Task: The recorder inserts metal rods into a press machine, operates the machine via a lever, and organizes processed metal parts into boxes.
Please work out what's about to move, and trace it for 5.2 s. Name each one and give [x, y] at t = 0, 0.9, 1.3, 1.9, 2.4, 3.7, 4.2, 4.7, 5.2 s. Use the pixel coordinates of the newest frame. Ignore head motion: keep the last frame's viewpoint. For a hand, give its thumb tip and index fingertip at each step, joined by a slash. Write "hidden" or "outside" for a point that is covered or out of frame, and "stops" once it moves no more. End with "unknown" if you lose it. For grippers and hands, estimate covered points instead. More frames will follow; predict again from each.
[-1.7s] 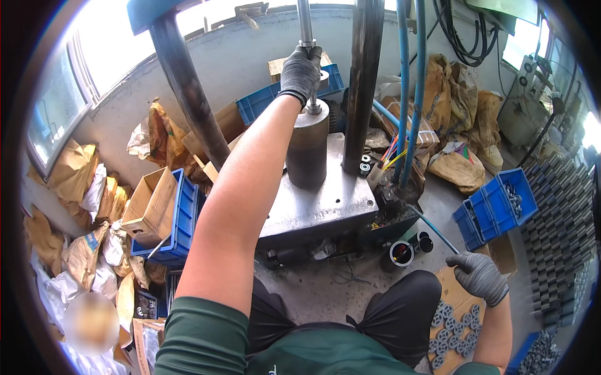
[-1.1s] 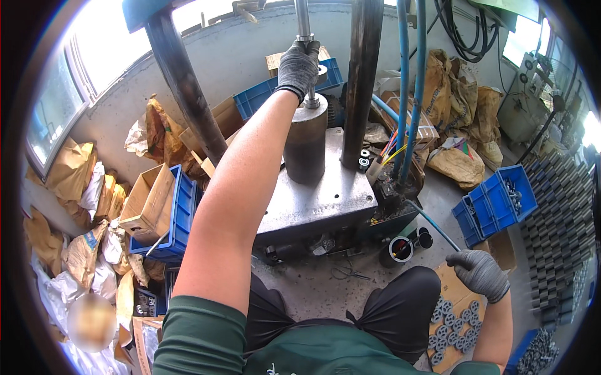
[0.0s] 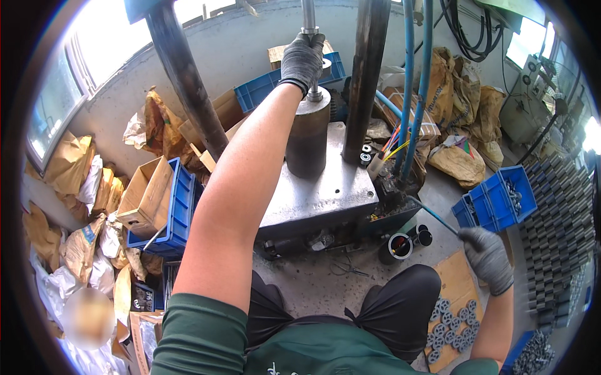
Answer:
steel shaft with fitted wheel: [312, 53] [269, 103] [319, 219] [317, 237] [340, 243] outside outside outside outside
blue press lever with ball knob: [441, 221] [452, 181] [441, 218] [451, 218] stops
left hand: [322, 35]/[315, 44] [304, 101]/[308, 97] [308, 196]/[320, 204] [321, 222]/[328, 237] [341, 229]/[359, 238] [345, 273]/[346, 273] [352, 285]/[353, 283] [349, 287]/[352, 283] [347, 290]/[351, 288]
right hand: [469, 242]/[464, 234] [484, 137]/[487, 138] [466, 238]/[467, 231] [352, 248]/[352, 242] [357, 252]/[352, 252] outside outside outside outside

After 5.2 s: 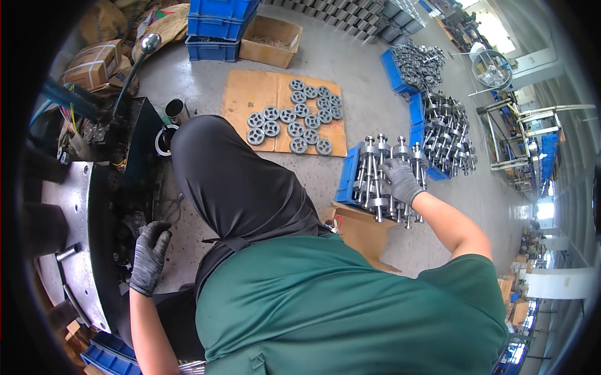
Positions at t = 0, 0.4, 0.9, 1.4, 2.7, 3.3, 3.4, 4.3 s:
left hand: [167, 235]/[169, 228] [161, 236]/[160, 230] [141, 230]/[137, 222] [105, 369]/[97, 361] [171, 349]/[166, 348] [178, 351]/[176, 350] [180, 346]/[179, 346] [265, 362]/[266, 364]
right hand: [383, 183]/[380, 166] [353, 150]/[352, 134] [181, 105]/[179, 104] [148, 161]/[144, 167] [163, 129]/[166, 130] [156, 133]/[158, 133] [156, 132]/[158, 133] [143, 148]/[143, 149]

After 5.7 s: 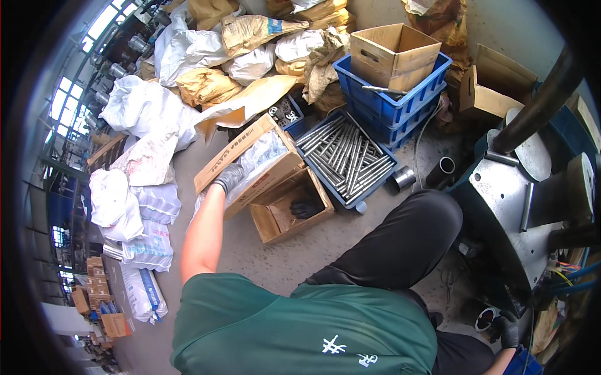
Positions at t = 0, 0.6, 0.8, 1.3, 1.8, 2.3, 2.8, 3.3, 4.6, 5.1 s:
printed cardboard box: [252, 164] [251, 161] [248, 161] [249, 161] [259, 161] [247, 171] [254, 164] [252, 165] [235, 169] [247, 174]
clear plastic liner bag: [246, 169] [240, 176] [237, 176] [237, 178] [246, 171] [245, 163] [251, 162] [248, 171] stops
left hand: [241, 163]/[239, 159] [247, 167]/[244, 171] [236, 167]/[234, 172] [243, 167]/[243, 162] [254, 159]/[245, 146] [256, 128]/[249, 130] [263, 156]/[253, 148] [310, 162]/[302, 149] [281, 229]/[281, 218] [290, 204]/[284, 196]
right hand: [501, 318]/[500, 313] [502, 318]/[502, 311] [503, 317]/[503, 310] [503, 319]/[503, 312] [503, 323]/[503, 317] [507, 293]/[514, 277] [484, 302]/[487, 290] [494, 298]/[498, 284] [484, 305]/[486, 297] [488, 302]/[491, 291]

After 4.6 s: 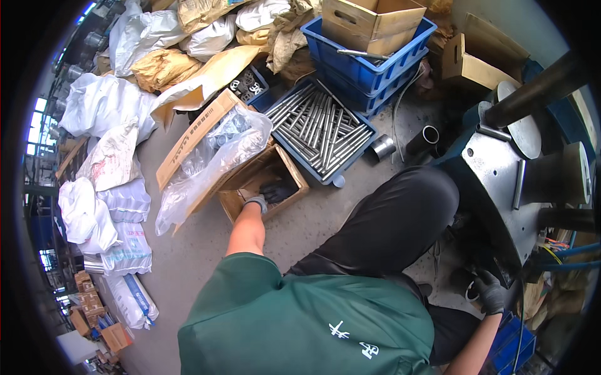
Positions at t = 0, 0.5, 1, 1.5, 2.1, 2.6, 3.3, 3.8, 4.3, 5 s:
translucent plastic bearing tube: hidden [260, 181] [515, 226] [508, 255] [512, 248] [514, 243] [543, 243] [558, 251] [523, 235] [428, 102]
stack of small bearings: hidden [260, 181] [514, 226] [510, 256] [513, 248] [514, 243] [541, 238] [539, 242] hidden hidden
printed cardboard box: [208, 155] [219, 160] [232, 150] stops
left hand: [262, 211]/[260, 199] [268, 186]/[261, 177] [526, 236]/[542, 213] [533, 246]/[528, 247] [540, 229]/[535, 234] [541, 209]/[538, 218] [529, 201]/[528, 211] [520, 206]/[519, 216] [529, 215]/[525, 217] [406, 104]/[402, 84]
right hand: [477, 280]/[479, 272] [482, 280]/[484, 268] [501, 244]/[518, 215] [495, 260]/[495, 248] [503, 258]/[498, 246] [512, 249]/[503, 237] [546, 247]/[548, 245] [557, 243]/[571, 252] [535, 243]/[536, 238] [520, 250]/[518, 227]

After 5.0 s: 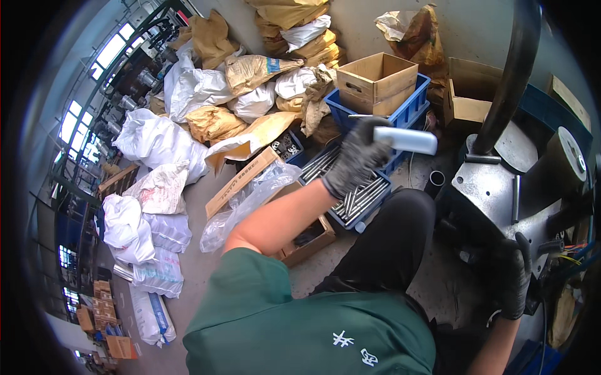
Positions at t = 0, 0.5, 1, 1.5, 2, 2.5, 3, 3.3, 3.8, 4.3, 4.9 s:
translucent plastic bearing tube: [405, 140] [231, 158] hidden hidden hidden hidden hidden hidden hidden hidden hidden
steel rod: hidden hidden hidden hidden [338, 189] [448, 155] [514, 184] [532, 232] [533, 255] [534, 304] outside
left hand: [387, 144]/[384, 130] [239, 155]/[239, 160] [296, 121]/[297, 120] [351, 198]/[352, 180] [346, 188]/[348, 188] [450, 165]/[453, 155] [510, 206]/[512, 197] [509, 241]/[508, 237] [508, 258]/[508, 254] [505, 210]/[511, 210] [504, 189]/[501, 182]
right hand: [518, 251]/[514, 234] [524, 273]/[521, 268] [523, 277]/[525, 270] [517, 278]/[520, 271] [555, 249]/[565, 240] [550, 247]/[558, 242] [557, 256]/[562, 250] [556, 256]/[560, 244] [557, 256]/[562, 246] [533, 314]/[529, 306] outside

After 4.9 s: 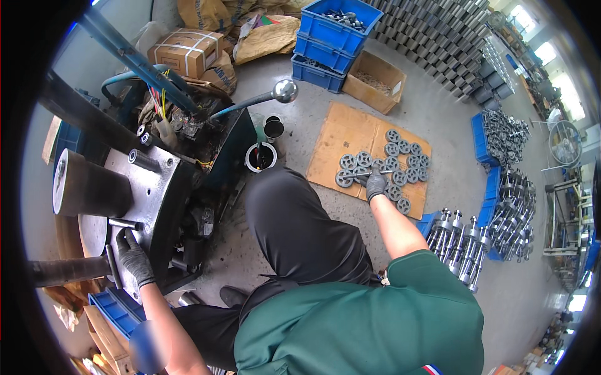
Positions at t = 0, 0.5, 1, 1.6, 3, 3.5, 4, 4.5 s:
blue press lever with ball knob: [246, 103] [246, 103] [246, 103] [246, 103] [246, 103] [246, 103] [240, 104] [225, 114]
steel rod: [368, 174] [357, 170] [347, 180] [363, 154] [278, 134] [162, 228] [171, 219] [161, 221]
gray spoked metal wheel: [344, 179] [344, 179] [338, 181] [346, 181] [293, 141] [206, 247] [219, 235] [205, 228]
left hand: [127, 231]/[125, 229] [127, 236]/[122, 233] [125, 242]/[118, 239] [129, 237]/[123, 232] [171, 236]/[167, 227] [190, 227]/[191, 224] [203, 217]/[209, 215] [188, 215]/[194, 215]
right hand: [376, 161]/[370, 167] [347, 167]/[348, 169] [335, 176]/[347, 172] [348, 171]/[352, 174] [288, 147]/[295, 140] [202, 214]/[196, 204] [279, 88]/[281, 74] [267, 123]/[251, 96]

